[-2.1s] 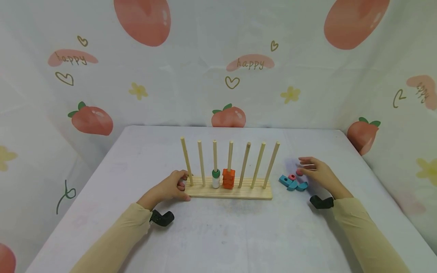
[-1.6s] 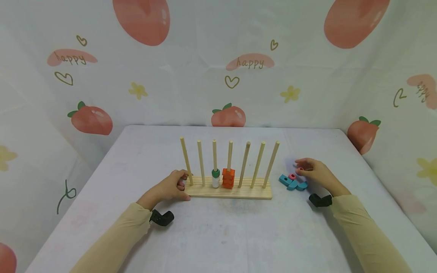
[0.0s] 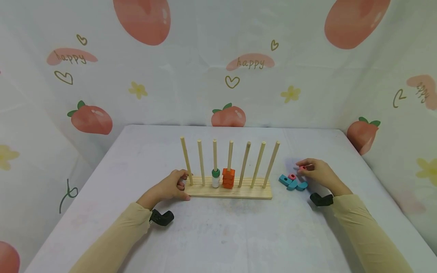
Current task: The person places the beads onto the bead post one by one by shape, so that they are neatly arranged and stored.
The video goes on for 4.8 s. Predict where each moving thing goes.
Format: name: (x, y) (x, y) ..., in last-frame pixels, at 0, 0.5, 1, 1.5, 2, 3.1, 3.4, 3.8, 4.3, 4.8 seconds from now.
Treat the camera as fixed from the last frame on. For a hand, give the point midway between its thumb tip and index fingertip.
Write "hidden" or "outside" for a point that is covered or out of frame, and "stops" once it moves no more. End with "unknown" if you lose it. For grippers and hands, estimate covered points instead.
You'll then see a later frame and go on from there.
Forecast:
pink round bead: (301, 169) (302, 162) (299, 155) (294, 149) (281, 140) (250, 140) (249, 141) (240, 185) stops
right hand: (296, 169) (297, 163) (294, 155) (290, 149) (279, 142) (249, 142) (247, 143) (246, 144) (251, 141) (267, 137)

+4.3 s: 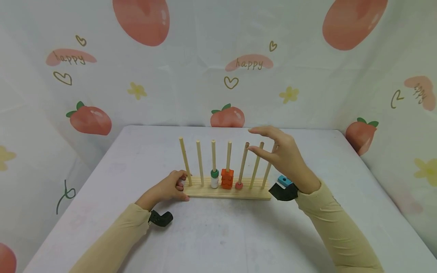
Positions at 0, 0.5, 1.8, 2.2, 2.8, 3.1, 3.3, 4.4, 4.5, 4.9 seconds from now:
pink round bead: (290, 177) (290, 177) (290, 177) (290, 177) (290, 177) (289, 176) (289, 173) (288, 157) (288, 156) (288, 154)
right hand: (249, 141) (266, 137) (289, 166) (289, 174) (287, 179) (287, 178) (287, 174) (285, 159) (284, 157) (284, 155)

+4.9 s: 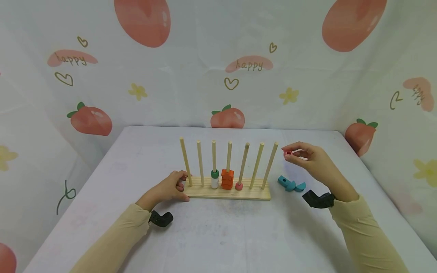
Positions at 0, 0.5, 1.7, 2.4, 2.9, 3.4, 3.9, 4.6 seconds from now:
pink round bead: (287, 154) (289, 149) (257, 141) (249, 142) (239, 182) stops
right hand: (284, 155) (286, 151) (254, 143) (247, 143) (245, 144) (245, 144) (259, 139) (286, 151)

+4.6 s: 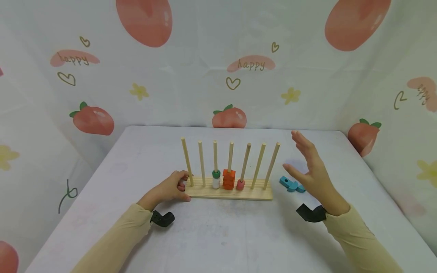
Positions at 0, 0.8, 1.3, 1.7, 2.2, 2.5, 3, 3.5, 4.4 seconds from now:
blue semicircular bead: (301, 189) (301, 189) (303, 187) (303, 187) (303, 185) (304, 183) (303, 183) (302, 180) (293, 167)
right hand: (288, 151) (300, 183) (300, 189) (301, 190) (299, 187) (299, 185) (298, 185) (298, 182) (291, 169)

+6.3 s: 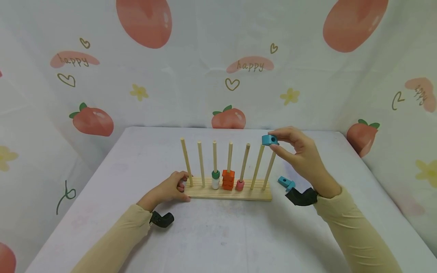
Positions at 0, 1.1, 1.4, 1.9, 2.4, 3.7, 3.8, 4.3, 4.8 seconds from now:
blue semicircular bead: (270, 140) (261, 147) (252, 188) stops
right hand: (270, 142) (262, 143) (263, 140) (264, 142) (277, 146) (290, 182) (289, 183) (288, 187) (288, 189)

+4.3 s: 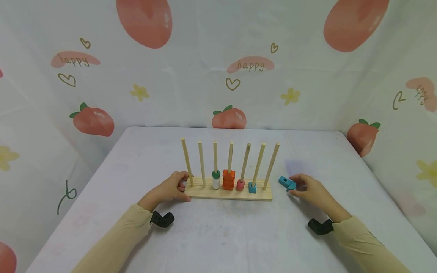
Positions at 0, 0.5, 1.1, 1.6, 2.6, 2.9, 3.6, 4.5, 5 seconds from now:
blue semicircular bead: (292, 186) (291, 186) (293, 186) (293, 183) (292, 180) (290, 180) (289, 170) (294, 145) (280, 137)
right hand: (289, 187) (289, 189) (290, 188) (291, 185) (286, 183) (285, 182) (286, 172) (295, 145) (281, 138)

